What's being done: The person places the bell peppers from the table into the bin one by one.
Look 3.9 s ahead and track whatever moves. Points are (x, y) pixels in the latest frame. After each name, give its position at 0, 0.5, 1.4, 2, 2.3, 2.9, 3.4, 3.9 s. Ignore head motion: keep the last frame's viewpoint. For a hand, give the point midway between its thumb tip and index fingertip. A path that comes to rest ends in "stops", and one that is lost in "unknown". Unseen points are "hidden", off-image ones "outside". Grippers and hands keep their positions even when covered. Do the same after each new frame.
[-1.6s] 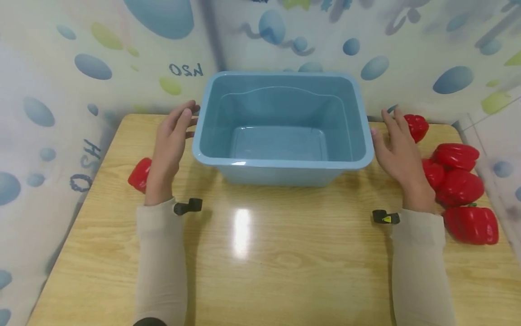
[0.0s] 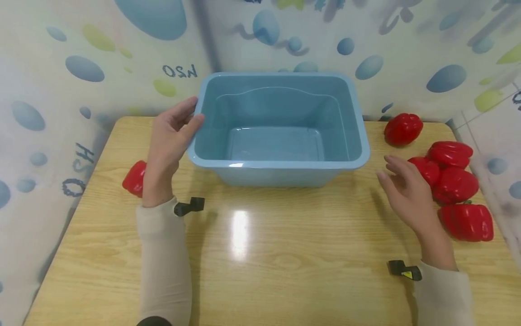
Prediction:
left hand: (196, 105) (197, 107) (197, 103) (212, 114) (212, 121) (213, 125) (213, 125) (212, 119)
right hand: (376, 165) (391, 179) (410, 195) (417, 202) (419, 203) (452, 221) (485, 235) (477, 220)

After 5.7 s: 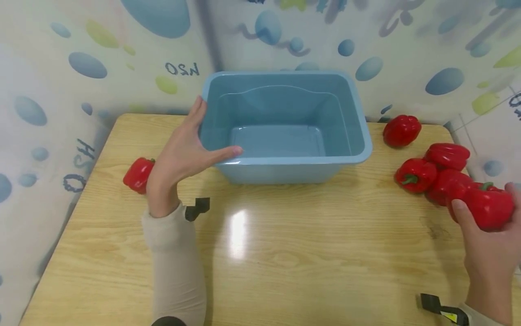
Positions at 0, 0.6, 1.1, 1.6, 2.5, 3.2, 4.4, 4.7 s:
red bell pepper: (484, 206) (439, 167) (407, 147) (384, 132) (354, 129) (232, 133) stops
right hand: (480, 195) (436, 156) (406, 136) (387, 124) (359, 131) (367, 129) (431, 193) (444, 203)

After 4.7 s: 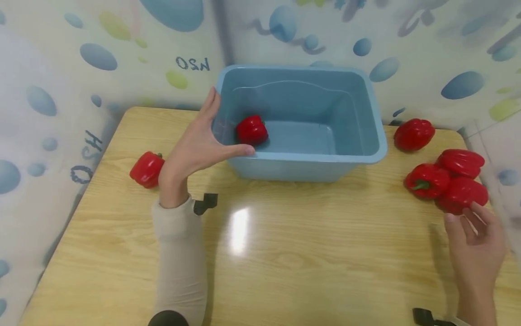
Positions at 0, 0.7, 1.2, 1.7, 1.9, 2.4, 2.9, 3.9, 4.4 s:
red bell pepper: (463, 194) (463, 194) (466, 194) (466, 193) (463, 193) (482, 195) (494, 188) (446, 151) (418, 139)
right hand: (458, 210) (464, 201) (468, 189) (465, 184) (465, 185) (481, 187) (500, 182) (440, 136) (409, 130)

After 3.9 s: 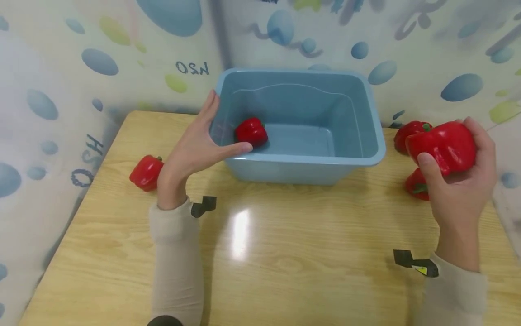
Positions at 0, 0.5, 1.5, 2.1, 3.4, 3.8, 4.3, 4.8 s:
red bell pepper: (443, 149) (414, 137) (402, 132) (393, 130) (260, 150) stops
right hand: (438, 136) (407, 130) (393, 129) (385, 128) (409, 119) (402, 130) (403, 153) (423, 183)

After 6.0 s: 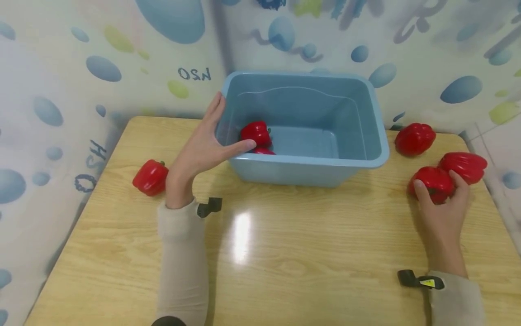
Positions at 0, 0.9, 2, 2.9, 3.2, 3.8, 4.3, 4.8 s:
red bell pepper: (431, 184) (430, 179) (435, 156) (411, 145) (410, 143) (405, 139) (399, 133) (396, 134)
right hand: (429, 177) (423, 170) (425, 149) (408, 139) (404, 140) (397, 137) (391, 133) (386, 135)

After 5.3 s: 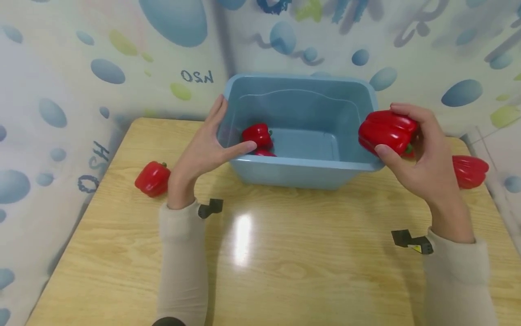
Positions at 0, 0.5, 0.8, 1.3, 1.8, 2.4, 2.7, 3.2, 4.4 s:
red bell pepper: (389, 133) (299, 138) stops
red bell pepper: (470, 171) (470, 171) (470, 171) (470, 171) (470, 171) (470, 171) (470, 171) (470, 171) (454, 167)
right hand: (381, 131) (384, 133) (388, 144) (407, 167) (434, 183) (472, 193) (475, 190) (468, 181) (460, 162)

